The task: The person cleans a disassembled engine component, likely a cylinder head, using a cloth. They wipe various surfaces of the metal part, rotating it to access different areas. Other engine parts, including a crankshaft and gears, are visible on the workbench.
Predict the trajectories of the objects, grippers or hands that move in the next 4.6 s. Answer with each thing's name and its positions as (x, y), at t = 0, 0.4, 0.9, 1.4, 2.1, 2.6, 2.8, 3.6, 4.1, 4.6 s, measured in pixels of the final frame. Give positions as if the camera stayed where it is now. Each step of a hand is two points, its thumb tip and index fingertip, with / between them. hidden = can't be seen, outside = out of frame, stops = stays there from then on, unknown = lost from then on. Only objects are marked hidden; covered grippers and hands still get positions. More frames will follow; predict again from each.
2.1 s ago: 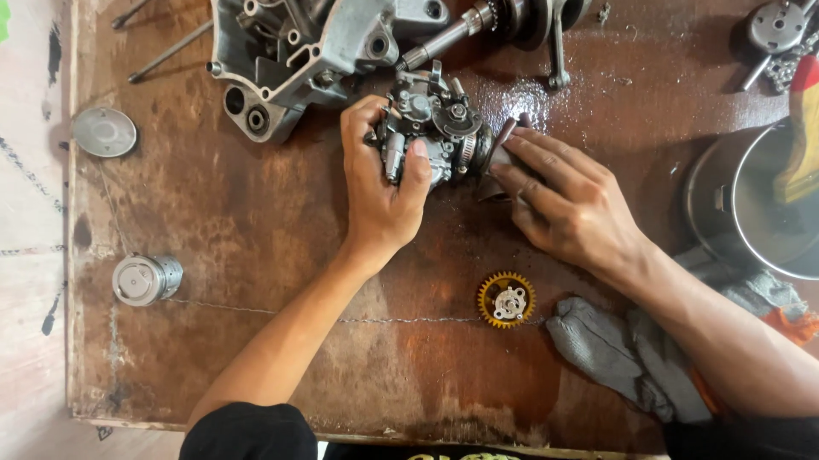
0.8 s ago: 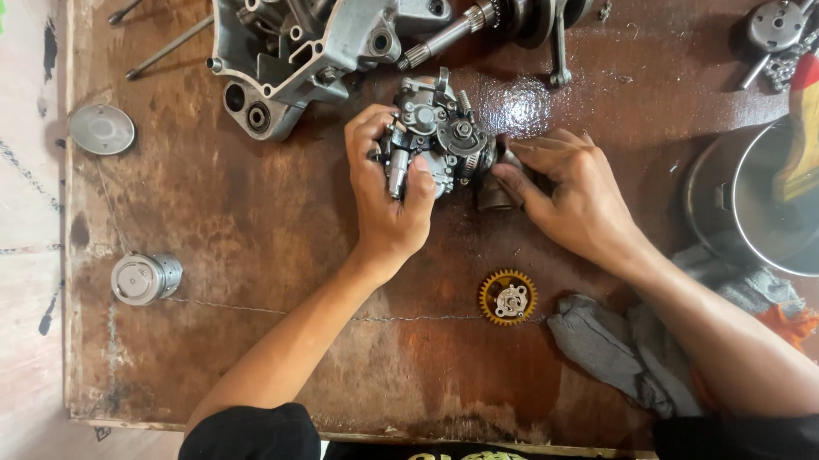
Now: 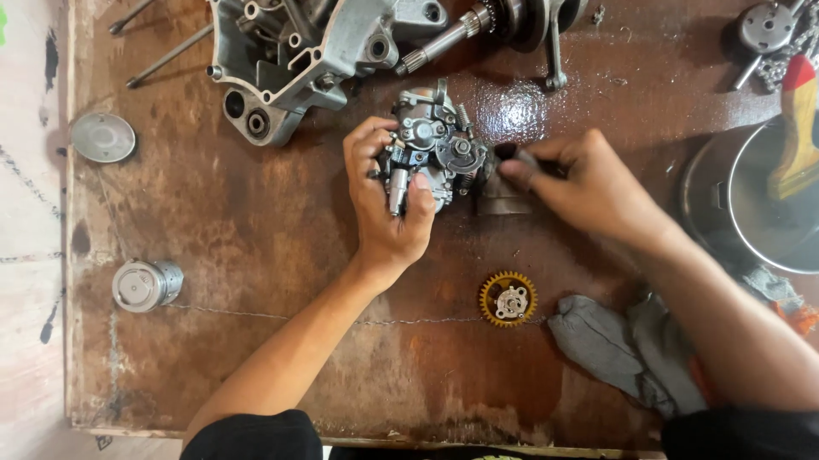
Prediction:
metal carburetor with intake elbow: (430, 151) (428, 146) (426, 152) (429, 157) (429, 151) (433, 151) (435, 149) (436, 150) (436, 159) (436, 166)
small gray-brown abrasive cloth: (518, 161) (510, 171) (510, 215) (508, 182) (497, 172) (504, 175) (505, 174) (532, 216) (537, 213) (539, 217)
left hand: (425, 178)/(388, 139) (424, 167)/(388, 135) (455, 206)/(381, 126) (453, 193)/(394, 117) (453, 190)/(403, 123) (456, 188)/(409, 122) (454, 185)/(404, 113) (453, 184)/(410, 118) (450, 191)/(405, 122) (449, 198)/(401, 123)
right hand: (510, 171)/(504, 164) (507, 188)/(502, 149) (519, 236)/(504, 192) (521, 217)/(507, 180) (518, 214)/(504, 175) (517, 221)/(492, 179) (524, 212)/(507, 170) (524, 221)/(498, 190) (521, 215)/(498, 188) (531, 207)/(508, 184)

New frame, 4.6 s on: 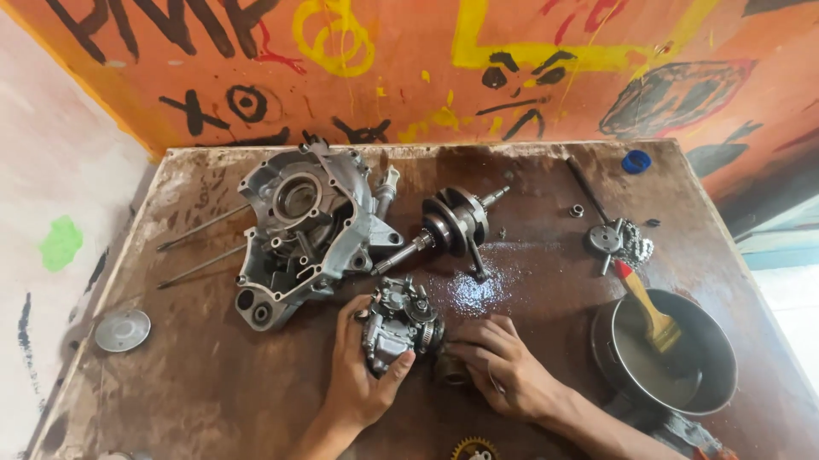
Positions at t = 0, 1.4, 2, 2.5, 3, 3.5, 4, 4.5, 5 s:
metal carburetor with intake elbow: (399, 326) (398, 308) stops
small gray-brown abrasive cloth: (479, 364) (460, 354) (462, 345) (461, 338) (464, 341) (461, 334) (465, 345) (462, 351) (468, 355)
left hand: (410, 348)/(375, 298) (412, 335)/(376, 290) (412, 338)/(373, 291) (412, 338)/(371, 290) (409, 337)/(368, 287) (413, 334)/(355, 285) (415, 336)/(366, 284) stops
right hand: (473, 358)/(452, 338) (454, 366)/(445, 329) (457, 361)/(450, 321) (466, 364)/(449, 315) (465, 360)/(450, 314) (470, 354)/(448, 323) (468, 357)/(451, 333) (469, 361)/(446, 335) (473, 362)/(451, 336)

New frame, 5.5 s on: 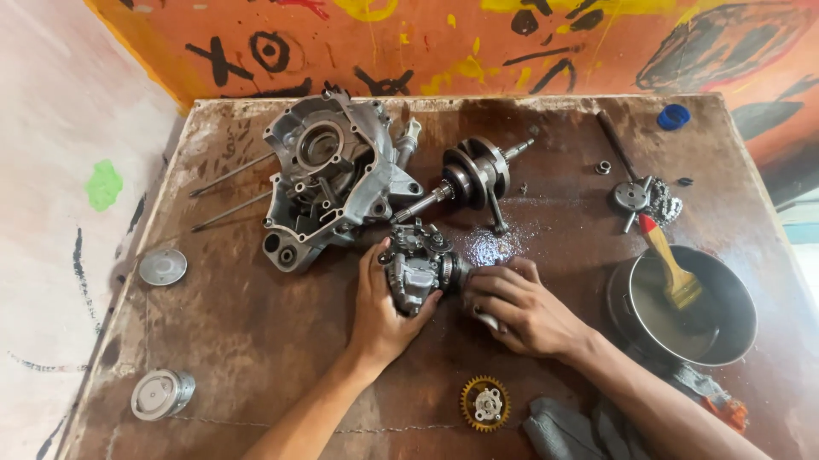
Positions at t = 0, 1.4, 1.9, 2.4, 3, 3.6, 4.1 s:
small gray-brown abrasive cloth: (484, 310) hidden hidden (702, 305) (708, 310) (715, 316) (551, 298)
right hand: (485, 315)/(471, 295) (653, 302)/(665, 300) (637, 314)/(661, 328) (674, 326)/(688, 307) (656, 313)/(656, 280) (693, 319)/(693, 294) (560, 305)/(546, 278)

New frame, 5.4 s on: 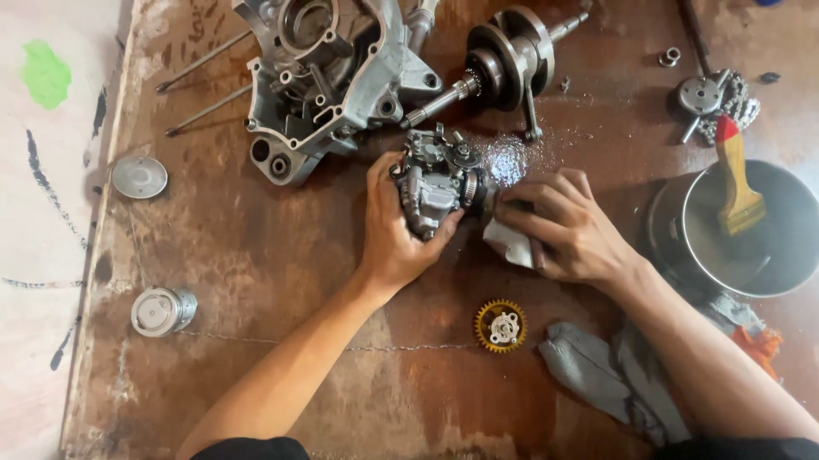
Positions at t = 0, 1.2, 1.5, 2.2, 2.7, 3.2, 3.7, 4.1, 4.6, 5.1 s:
metal carburetor with intake elbow: (439, 180) (446, 183) (442, 177) (445, 184) (443, 185) (446, 181) (438, 186) (441, 201) stops
small gray-brown abrasive cloth: (511, 238) (519, 211) (516, 223) (518, 242) (515, 206) (511, 227) (517, 230) (506, 256) (498, 239) (503, 226)
left hand: (456, 212)/(405, 156) (463, 212)/(416, 156) (461, 210)/(410, 155) (462, 218)/(408, 156) (462, 218)/(408, 157) (461, 213)/(410, 157) (458, 215)/(391, 143) (457, 229)/(400, 165) (460, 230)/(402, 169) (460, 228)/(409, 172)
right hand: (529, 229)/(508, 198) (519, 238)/(513, 215) (518, 246)/(505, 206) (527, 244)/(505, 220) (529, 228)/(511, 185) (531, 245)/(512, 198) (534, 236)/(512, 206) (524, 254)/(500, 232) (513, 253)/(493, 225) (516, 255)/(498, 214)

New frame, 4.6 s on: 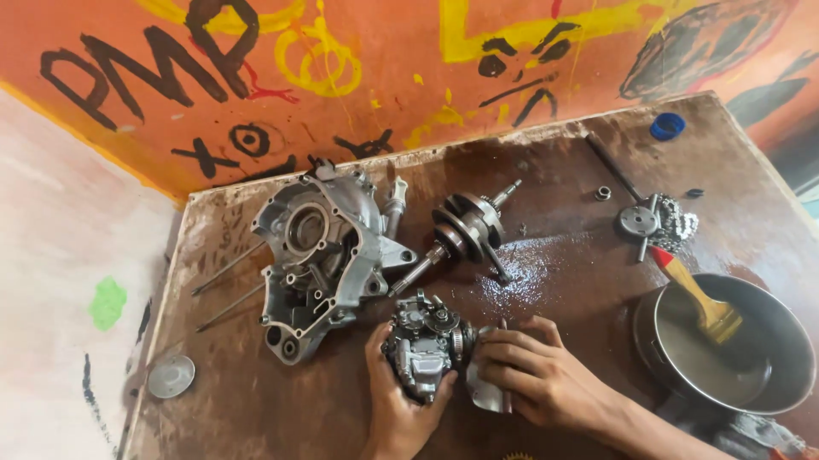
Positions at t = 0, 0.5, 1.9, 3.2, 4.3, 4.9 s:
metal carburetor with intake elbow: (427, 345) (426, 352) (433, 349) (435, 348) (442, 355) (440, 337)
small gray-brown abrasive cloth: (488, 381) (489, 368) hidden (509, 350) hidden (486, 395)
left hand: (452, 377)/(388, 330) (449, 376)/(393, 332) (456, 375)/(401, 333) (456, 378)/(406, 338) (465, 380)/(402, 333) (463, 368)/(399, 320)
right hand: (507, 393)/(479, 369) (509, 394)/(480, 358) (486, 375)/(484, 341) (514, 408)/(494, 365) (718, 346)/(703, 327) (491, 406)/(477, 380)

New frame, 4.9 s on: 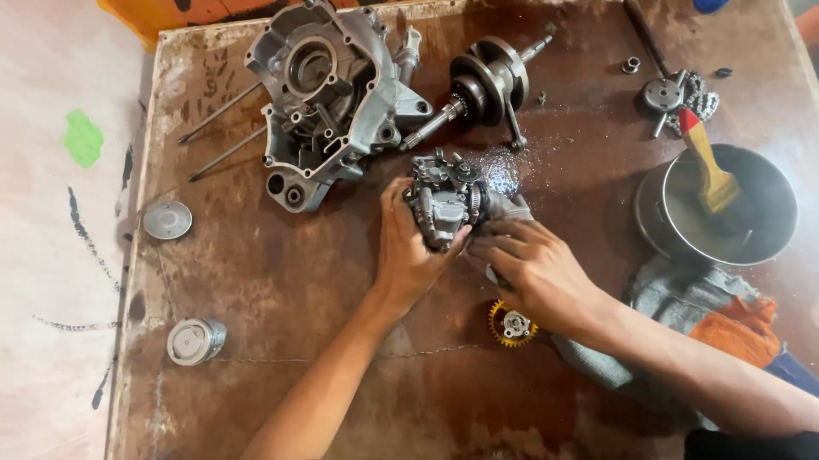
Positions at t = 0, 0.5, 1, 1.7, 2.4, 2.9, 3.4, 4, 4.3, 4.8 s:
metal carburetor with intake elbow: (448, 199) (449, 201) (447, 198) (453, 203) (458, 203) (462, 195) (479, 199) (483, 212) (500, 225) (479, 198)
small gray-brown abrasive cloth: (490, 250) (505, 222) (464, 238) (558, 178) hidden hidden hidden hidden hidden hidden
left hand: (467, 231)/(409, 180) (466, 231)/(413, 184) (466, 235)/(417, 187) (474, 232)/(404, 168) (467, 256)/(428, 158) (481, 234)/(418, 159) (464, 246)/(463, 176) (501, 267)/(458, 170) (513, 278)/(489, 192) (490, 238)/(466, 174)
right hand: (493, 261)/(483, 236) (527, 251)/(505, 202) (482, 252)/(454, 214) (538, 188)/(530, 167) unknown

